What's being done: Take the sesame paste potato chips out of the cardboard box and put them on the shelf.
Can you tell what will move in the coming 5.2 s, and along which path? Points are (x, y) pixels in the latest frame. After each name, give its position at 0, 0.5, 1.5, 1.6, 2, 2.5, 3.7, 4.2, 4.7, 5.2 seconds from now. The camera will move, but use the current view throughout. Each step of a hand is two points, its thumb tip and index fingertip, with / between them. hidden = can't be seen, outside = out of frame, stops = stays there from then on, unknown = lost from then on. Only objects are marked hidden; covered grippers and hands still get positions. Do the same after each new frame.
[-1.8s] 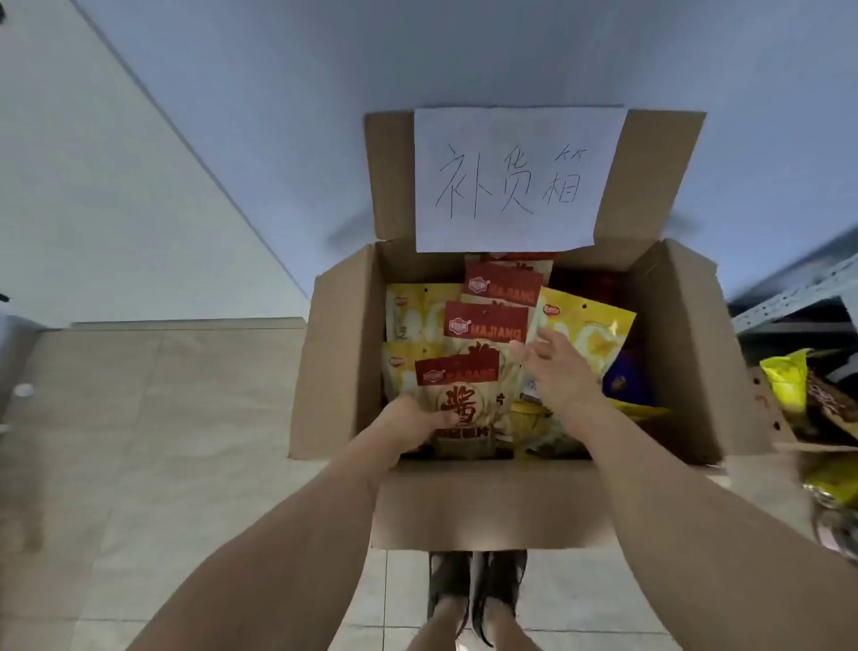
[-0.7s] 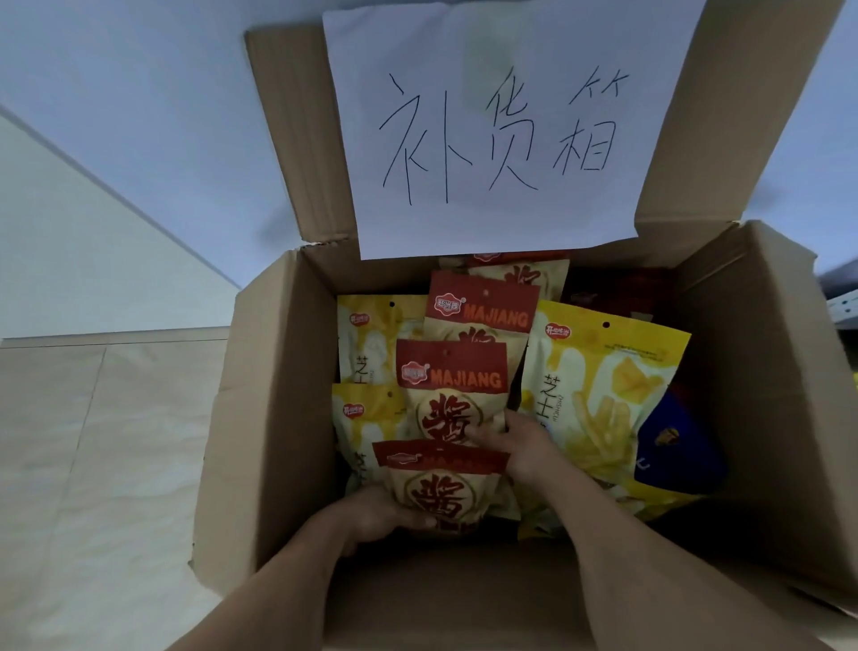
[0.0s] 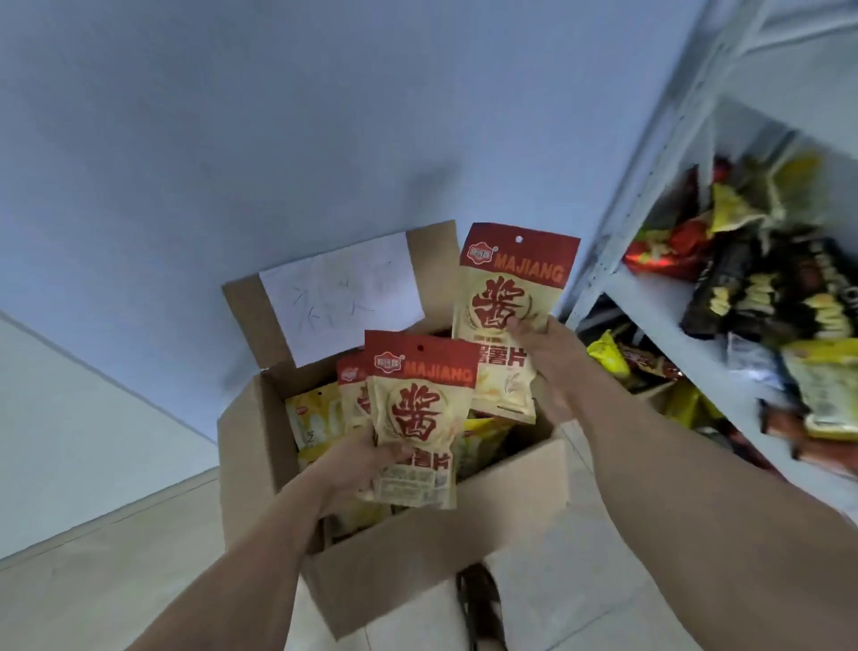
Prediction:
red and cream sesame chip bag: (417, 419) outside hidden hidden hidden hidden hidden hidden hidden hidden
red and cream sesame chip bag: (509, 319) outside hidden hidden hidden hidden hidden hidden hidden hidden
left hand: (425, 447)/(418, 431) outside unknown
right hand: (503, 321)/(502, 324) outside unknown

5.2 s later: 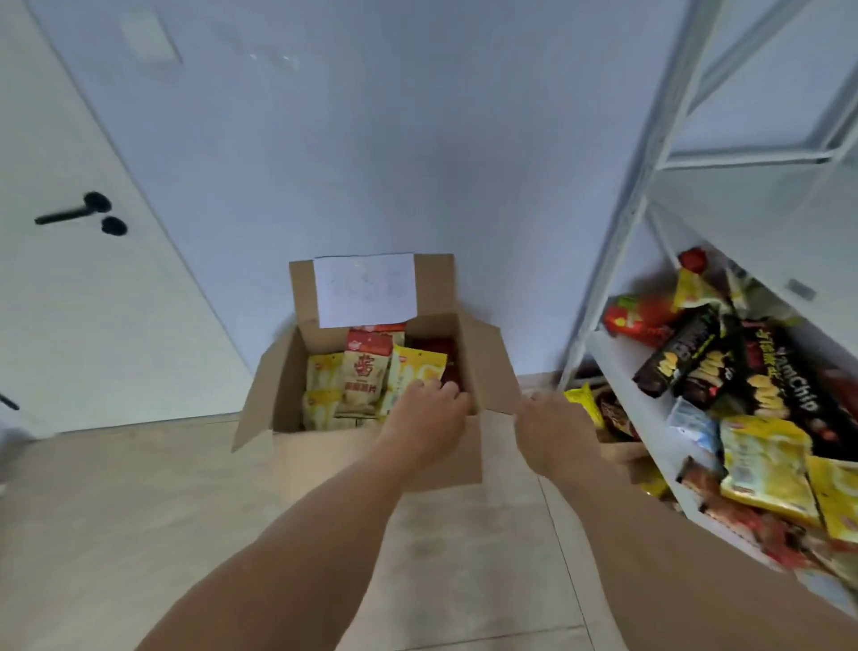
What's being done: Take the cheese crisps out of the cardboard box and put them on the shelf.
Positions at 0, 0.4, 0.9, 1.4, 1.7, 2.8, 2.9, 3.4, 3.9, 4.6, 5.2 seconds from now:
yellow cheese crisp bag: (413, 375) (413, 375) (414, 370) (419, 374) (416, 351) outside outside hidden hidden hidden hidden
yellow cheese crisp bag: hidden (416, 389) (423, 421) (421, 427) (414, 409) outside outside hidden hidden hidden hidden
left hand: (458, 406)/(458, 400) (380, 363)/(373, 363) (404, 375)/(391, 380) (410, 385)/(408, 386) (410, 364)/(409, 364) outside outside unknown
right hand: (528, 413)/(521, 412) (426, 375)/(442, 380) (423, 416)/(446, 421) (417, 421)/(427, 427) (419, 408)/(422, 405) outside outside unknown

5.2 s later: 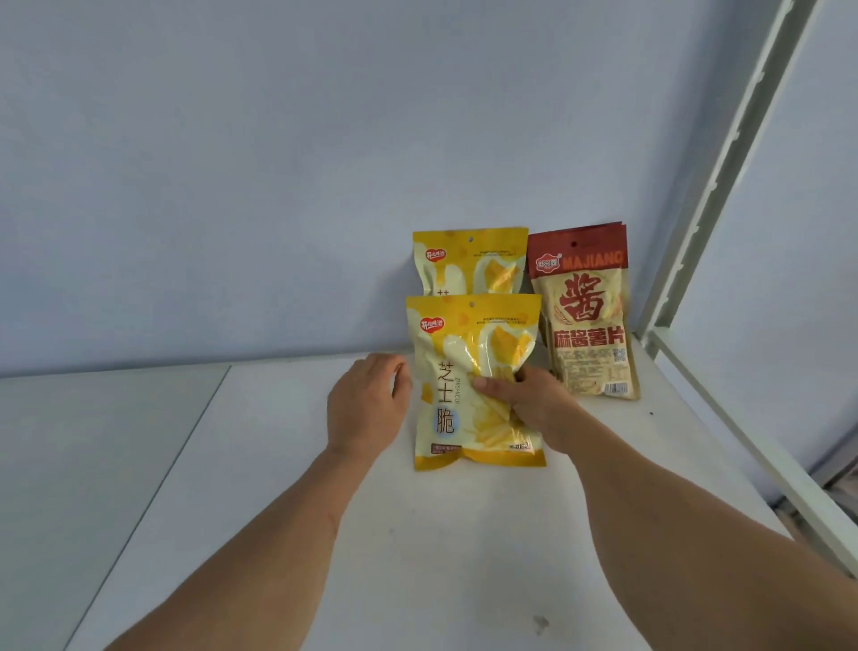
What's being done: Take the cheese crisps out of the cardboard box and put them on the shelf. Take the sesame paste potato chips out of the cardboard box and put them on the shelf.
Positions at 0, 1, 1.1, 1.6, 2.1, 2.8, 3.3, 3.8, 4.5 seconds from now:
yellow cheese crisp bag: (476, 381) (458, 352) (464, 347) stops
left hand: (401, 367)/(397, 376) (341, 457)/(342, 438) (281, 531)/(283, 510) unknown
right hand: (470, 378)/(483, 376) (447, 367)/(512, 344) (415, 415)/(459, 373) unknown

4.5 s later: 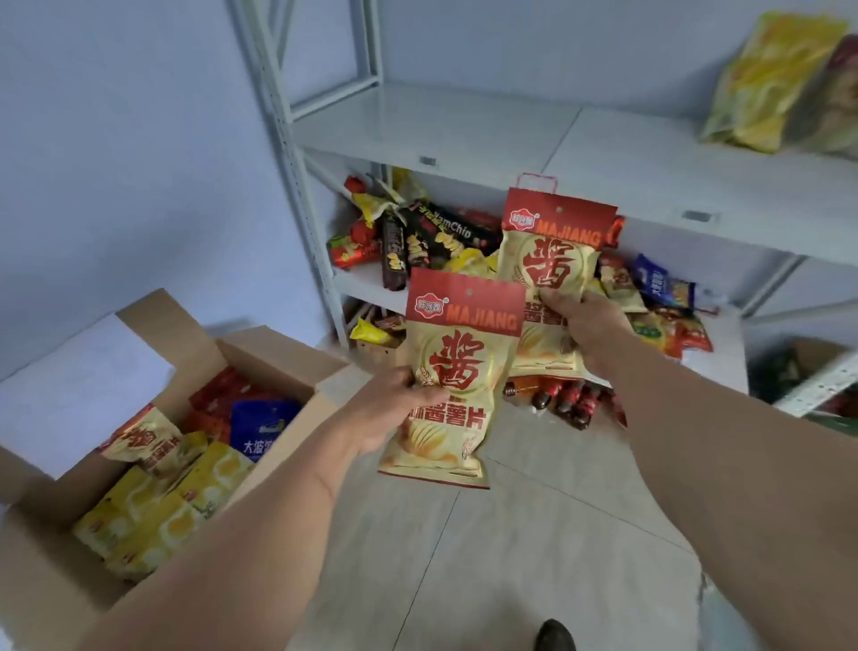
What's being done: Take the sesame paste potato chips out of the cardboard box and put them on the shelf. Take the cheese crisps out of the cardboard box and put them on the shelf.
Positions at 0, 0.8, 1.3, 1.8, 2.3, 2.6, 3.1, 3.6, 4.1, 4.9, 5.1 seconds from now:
red and cream sesame chip bag: (450, 378) (777, 221) (789, 140) (788, 138) (830, 130) (852, 128) (855, 126) stops
red and cream sesame chip bag: (551, 281) outside outside (831, 146) outside stops
left hand: (449, 397)/(449, 383) (799, 217)/(775, 214) (803, 131)/(790, 134) (800, 132)/(786, 134) (841, 117)/(826, 123) outside/(843, 121) (857, 116)/(810, 115) (694, 214)/(678, 217) (456, 351)/(445, 356) (149, 488)/(129, 506) (161, 508)/(143, 545)
right hand: (538, 289)/(545, 295) outside outside (857, 116)/outside outside outside outside (757, 205)/(737, 203) (510, 297)/(489, 293) (210, 432)/(223, 428) (217, 462)/(234, 456)

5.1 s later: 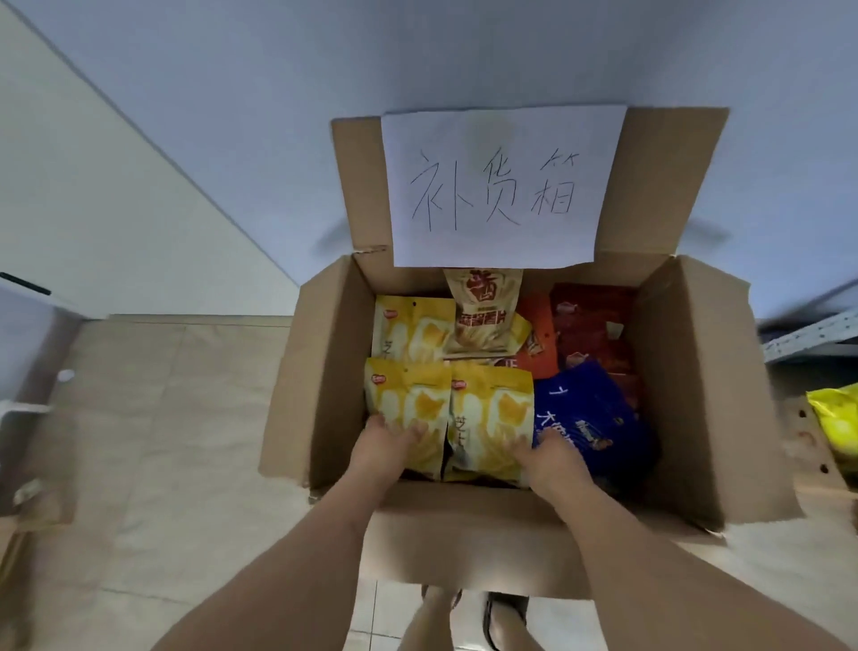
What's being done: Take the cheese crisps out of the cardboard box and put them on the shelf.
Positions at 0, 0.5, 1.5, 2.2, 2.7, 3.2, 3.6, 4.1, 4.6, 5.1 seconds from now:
yellow cheese crisp bag: (408, 413) (415, 424) outside hidden hidden hidden hidden hidden hidden hidden
left hand: (423, 418)/(386, 415) (423, 421)/(387, 412) outside unknown
right hand: (508, 438)/(528, 449) (472, 436)/(498, 443) unknown

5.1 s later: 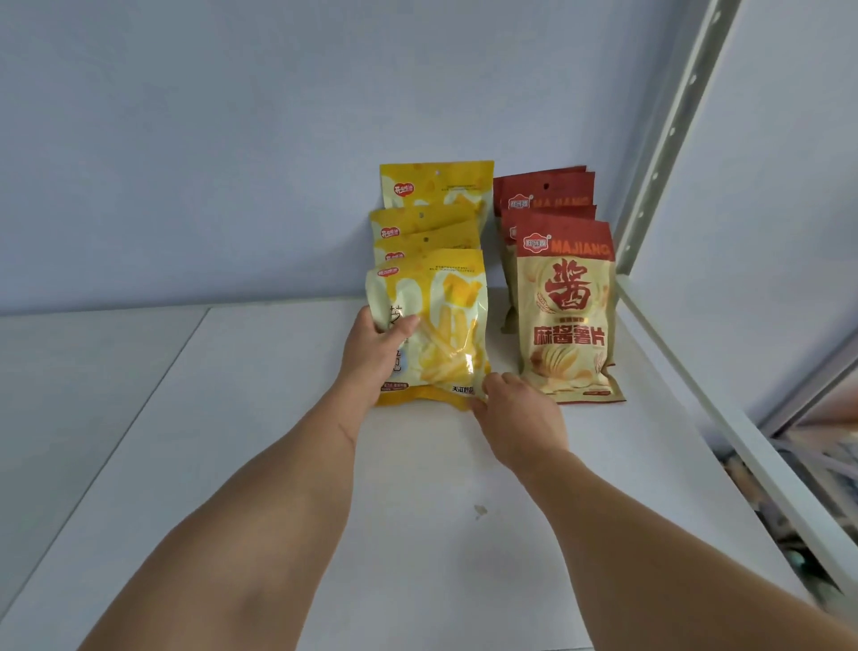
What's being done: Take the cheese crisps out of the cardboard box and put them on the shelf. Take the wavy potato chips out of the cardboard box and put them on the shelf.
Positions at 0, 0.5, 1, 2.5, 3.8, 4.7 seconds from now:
yellow cheese crisp bag: (430, 329) (408, 342) (408, 342) hidden hidden hidden
left hand: (419, 315)/(401, 312) (375, 387)/(342, 379) outside outside outside unknown
right hand: (472, 391)/(488, 387) (467, 435)/(484, 414) outside outside outside unknown

